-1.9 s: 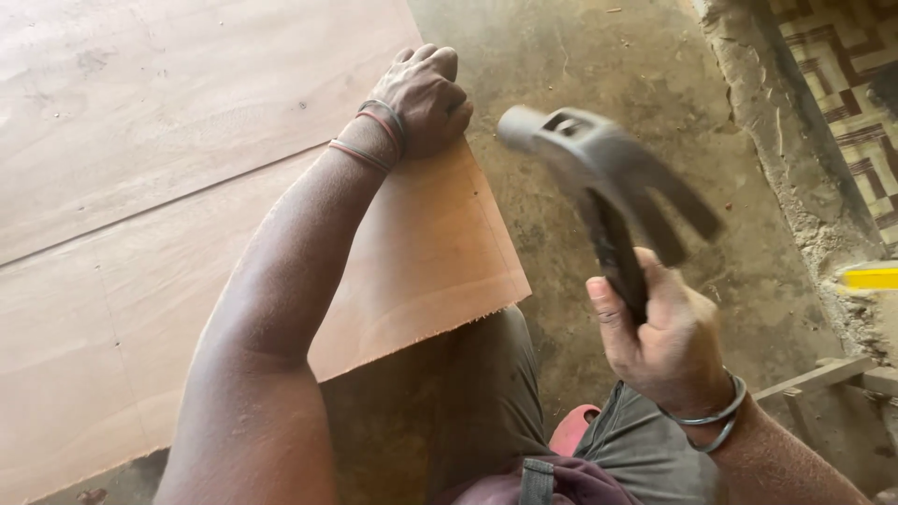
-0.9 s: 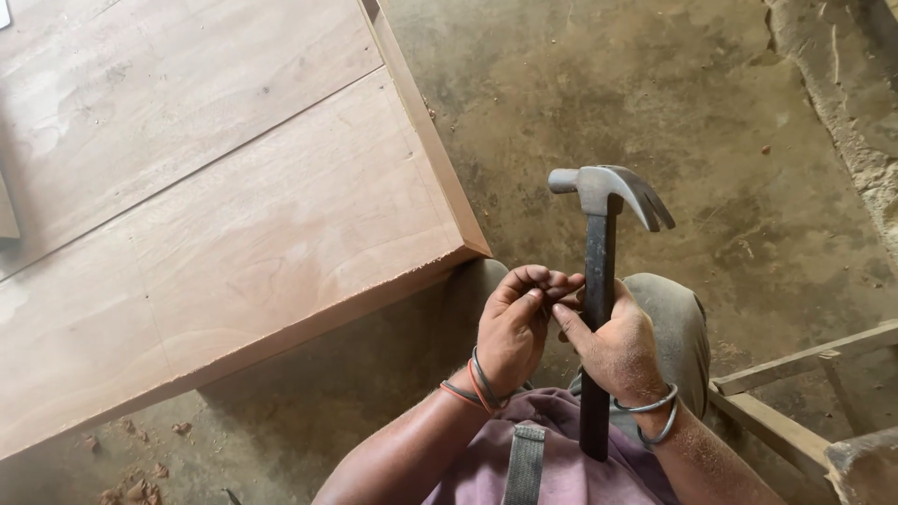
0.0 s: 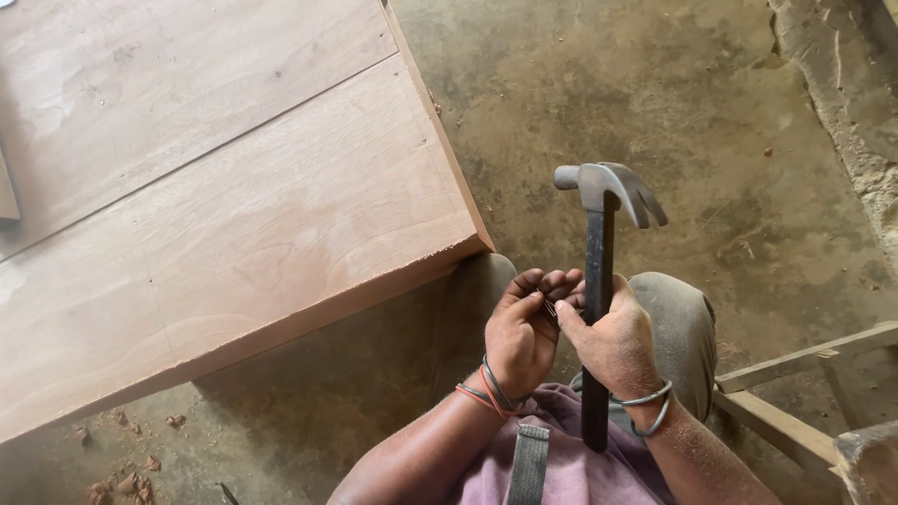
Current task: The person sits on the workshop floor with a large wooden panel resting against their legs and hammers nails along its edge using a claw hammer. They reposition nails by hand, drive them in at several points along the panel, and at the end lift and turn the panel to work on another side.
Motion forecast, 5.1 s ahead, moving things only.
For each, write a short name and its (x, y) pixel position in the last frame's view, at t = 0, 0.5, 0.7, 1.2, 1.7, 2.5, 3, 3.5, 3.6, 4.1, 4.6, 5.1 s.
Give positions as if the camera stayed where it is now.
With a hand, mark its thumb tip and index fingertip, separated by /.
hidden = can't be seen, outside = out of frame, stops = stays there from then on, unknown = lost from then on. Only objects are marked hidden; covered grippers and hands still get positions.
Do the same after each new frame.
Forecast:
claw hammer with black handle: (599, 260) (594, 259) (598, 257) (613, 252) (643, 205) (595, 212) (596, 261) (591, 257) (588, 257) (586, 262) (595, 261) (591, 268)
small metal nail: hidden (544, 300) (545, 300) (540, 293) (515, 265) (448, 274) (448, 279) (449, 276) (450, 278) stops
left hand: (535, 289)/(541, 273) (520, 285)/(531, 273) (518, 285)/(530, 281) (553, 291)/(557, 286) (525, 270)/(529, 264) (447, 282)/(449, 265) (444, 287)/(447, 268) (445, 285)/(447, 264) (442, 286)/(449, 266) stops
right hand: (560, 305)/(582, 286) (562, 304)/(584, 288) (562, 305)/(584, 289) (567, 306)/(590, 289) (597, 266)/(613, 257) (600, 261)/(610, 251) (617, 299)/(634, 279) (607, 289)/(621, 271) (606, 289)/(622, 270) (605, 294)/(621, 278) (612, 298)/(625, 281) (615, 299)/(622, 276)

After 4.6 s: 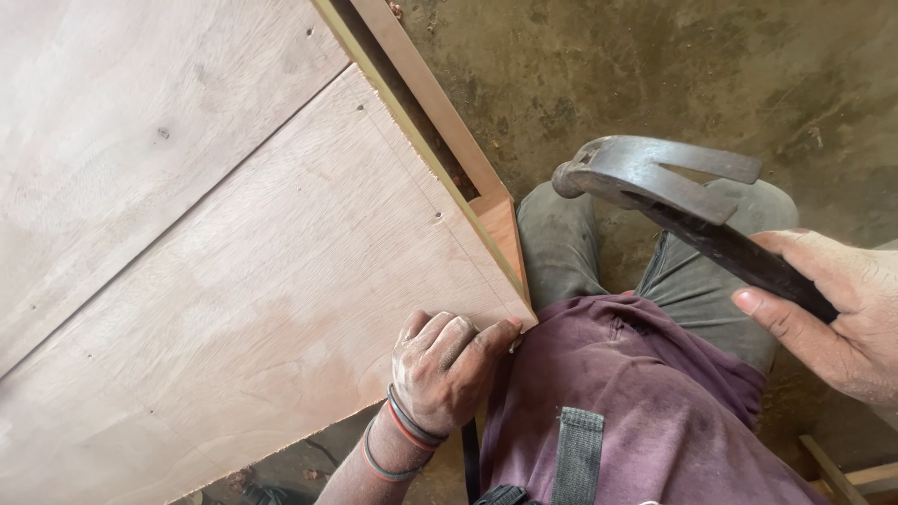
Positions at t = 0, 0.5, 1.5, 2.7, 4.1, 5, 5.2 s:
claw hammer with black handle: (696, 224) (695, 245) hidden (643, 352) (664, 357) (674, 358) (719, 322)
left hand: (508, 338)/(515, 320) (507, 341)/(513, 323) (518, 341)/(519, 327) (508, 348)/(520, 317) (512, 349)/(514, 327) (518, 352)/(516, 333) (524, 356)/(513, 337)

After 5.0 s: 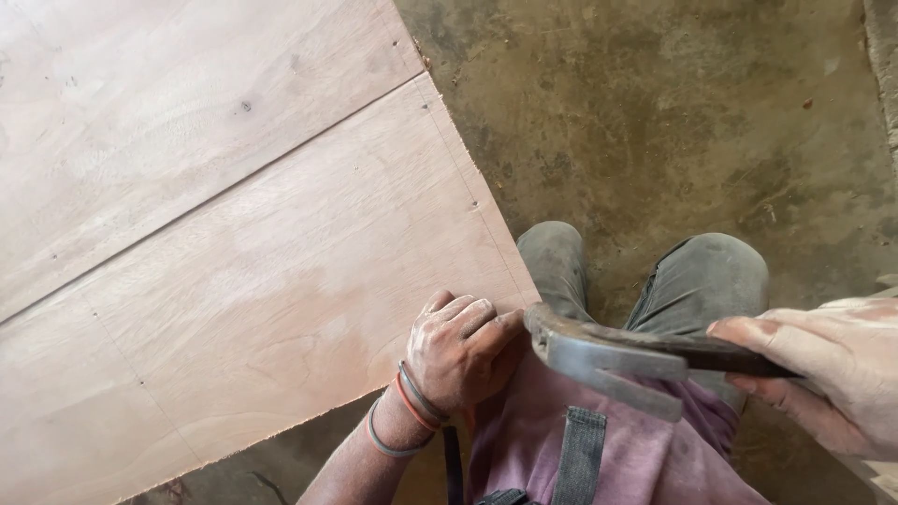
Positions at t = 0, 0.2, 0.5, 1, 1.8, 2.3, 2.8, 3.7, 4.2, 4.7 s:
claw hammer with black handle: (659, 358) (696, 333) (766, 298) (750, 294) (724, 329) (719, 341) (652, 361) (641, 359) (652, 344) (654, 341)
left hand: (526, 336)/(526, 315) (531, 339)/(524, 319) (528, 334)/(509, 322) (528, 331)/(519, 317) (529, 337)/(526, 322) (524, 342)/(521, 325) (512, 338)/(518, 316) (527, 335)/(521, 319) (476, 325)/(488, 319) (474, 339)/(485, 337)
right hand: (747, 376)/(724, 325) (768, 373)/(748, 325) (804, 357)/(801, 311) (795, 355)/(799, 302) (784, 375)/(770, 320) (785, 388)/(761, 324) (746, 392)/(728, 332) (754, 403)/(725, 338) (740, 384)/(717, 328) (733, 378)/(714, 327)

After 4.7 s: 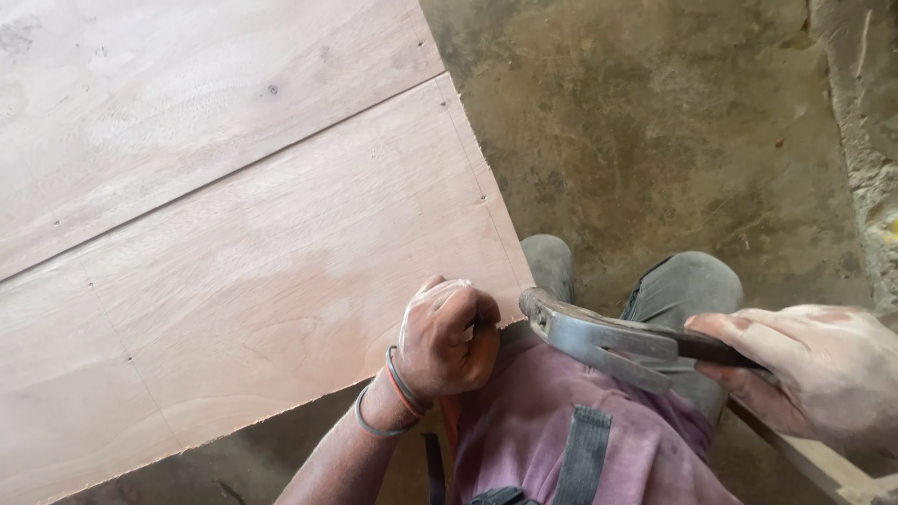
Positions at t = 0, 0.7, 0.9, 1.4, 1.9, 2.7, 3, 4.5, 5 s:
claw hammer with black handle: (645, 341) (676, 446) (634, 346) (652, 311) (723, 281) (689, 271) (680, 267) (716, 340) (742, 411)
left hand: (479, 324)/(492, 320) (477, 325)/(488, 321) (475, 323)/(487, 319) (480, 324)/(487, 321) (525, 314)/(499, 325) (519, 320)/(504, 325) (519, 321)/(503, 324) (521, 313)/(476, 299) (524, 309)/(476, 299)
right hand: (719, 376)/(702, 326) (760, 420)/(733, 349) (709, 381)/(693, 330) (710, 357)/(703, 316) (751, 340)/(768, 331) (711, 328)/(726, 299) (709, 326)/(716, 287) (747, 409)/(744, 353) (754, 460)/(774, 410)

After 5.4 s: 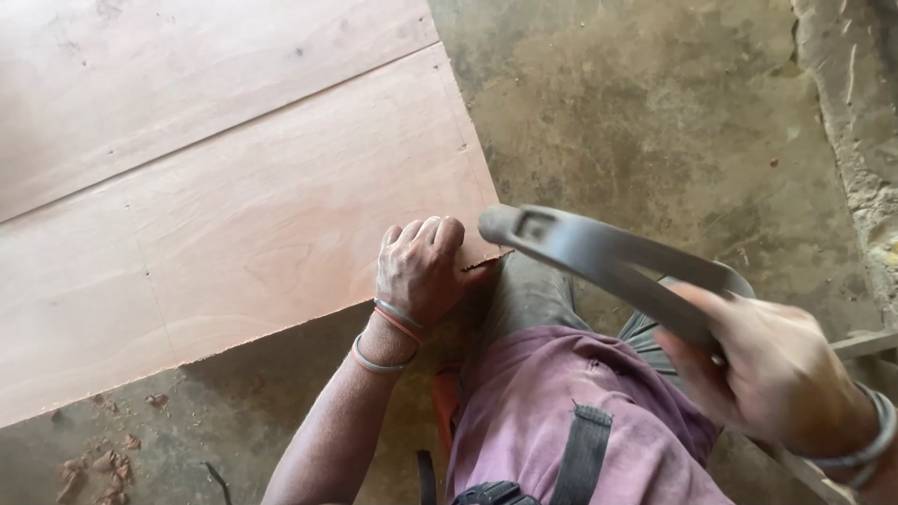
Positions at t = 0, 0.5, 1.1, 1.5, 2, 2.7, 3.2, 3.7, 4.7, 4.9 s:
claw hammer with black handle: (631, 274) (634, 273) (699, 316) (649, 309) (692, 329) (575, 275) (581, 271) (575, 269) (581, 275) (725, 288)
right hand: (662, 334)/(662, 297) (662, 338)/(663, 298) (692, 359)/(703, 321) (665, 353)/(678, 315) (681, 359)/(687, 330) (625, 333)/(630, 298) (625, 327)/(634, 298) (622, 326)/(632, 300) (621, 328)/(629, 304) (645, 335)/(660, 281)

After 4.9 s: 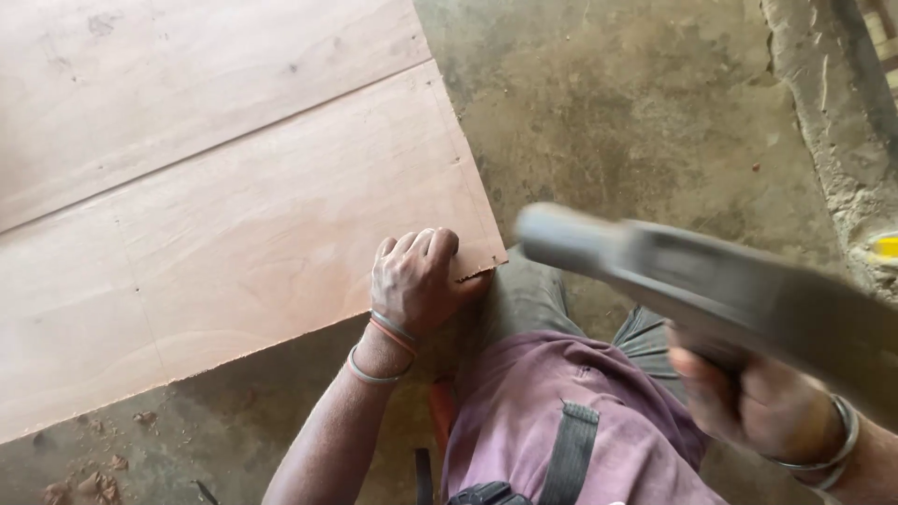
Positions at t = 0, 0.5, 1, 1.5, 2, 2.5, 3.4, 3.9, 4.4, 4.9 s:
claw hammer with black handle: (716, 295) (740, 334) (704, 317) (613, 252) (588, 274) (568, 269) (642, 253) (587, 266) (580, 270) (579, 283)
left hand: (489, 270)/(449, 255) (484, 274)/(447, 255) (482, 274)/(447, 253) (486, 273)/(448, 255) (496, 256)/(445, 240) (496, 259)/(444, 244) (488, 263)/(442, 243) (489, 284)/(443, 240) (500, 261)/(449, 235) (497, 263)/(452, 237)
right hand: (639, 342)/(652, 288) (642, 352)/(644, 305) (656, 357)/(665, 313) (634, 320)/(649, 295) (622, 328)/(638, 292) (609, 323)/(618, 302) (643, 315)/(653, 280) (621, 314)/(630, 289) (612, 317)/(619, 290) (621, 329)/(624, 306)

